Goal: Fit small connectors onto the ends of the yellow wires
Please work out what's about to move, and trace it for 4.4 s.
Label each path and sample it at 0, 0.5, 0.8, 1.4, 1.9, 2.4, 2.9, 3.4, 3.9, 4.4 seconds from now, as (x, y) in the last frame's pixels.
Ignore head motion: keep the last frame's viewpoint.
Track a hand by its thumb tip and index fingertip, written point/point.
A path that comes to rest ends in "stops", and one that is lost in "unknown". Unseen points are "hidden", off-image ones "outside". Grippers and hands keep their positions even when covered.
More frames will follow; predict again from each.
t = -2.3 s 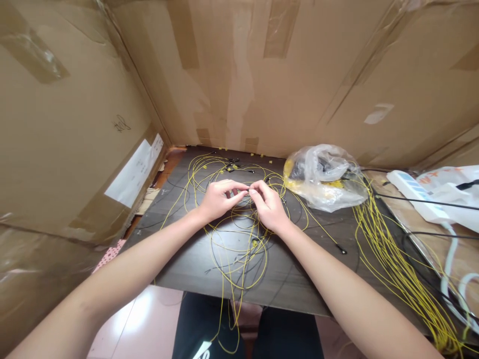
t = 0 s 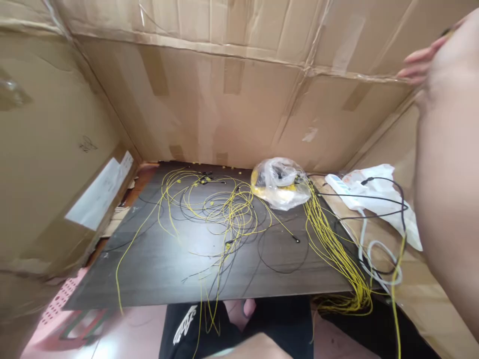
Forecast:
yellow wire with black end: hidden hidden hidden (206, 182) (202, 184) (224, 157) (221, 198) (222, 202) (222, 206) (221, 208)

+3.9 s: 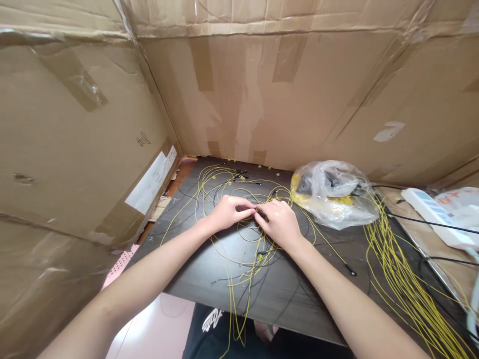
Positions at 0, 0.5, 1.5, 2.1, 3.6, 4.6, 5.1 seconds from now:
yellow wire with black end: hidden hidden (231, 174) (239, 184) (311, 166) (234, 186) (291, 144)
left hand: (254, 212)/(256, 211) (250, 215)/(252, 216) (253, 204)/(247, 216) (252, 203)/(247, 215) (219, 172)/(225, 174) (233, 191)/(231, 196) (230, 189)/(235, 185)
right hand: (256, 212)/(256, 211) (255, 215)/(255, 216) (232, 183)/(231, 181) (242, 184)/(241, 185) (455, 90)/(433, 125) (229, 191)/(245, 199) unknown

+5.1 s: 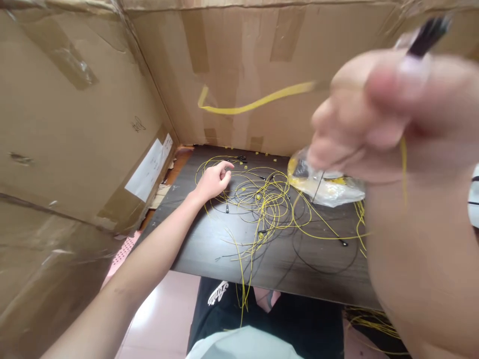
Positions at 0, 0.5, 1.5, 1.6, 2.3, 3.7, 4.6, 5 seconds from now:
yellow wire with black end: (299, 90) (255, 222) (256, 239) (248, 244) (246, 238) (235, 231) (239, 169) (225, 154)
left hand: (229, 174)/(233, 170) (230, 168)/(235, 170) (241, 180)/(243, 184) (238, 183)/(237, 189) (247, 183)/(251, 186) (249, 198)/(249, 201) (210, 150)/(203, 165) (179, 146)/(180, 155)

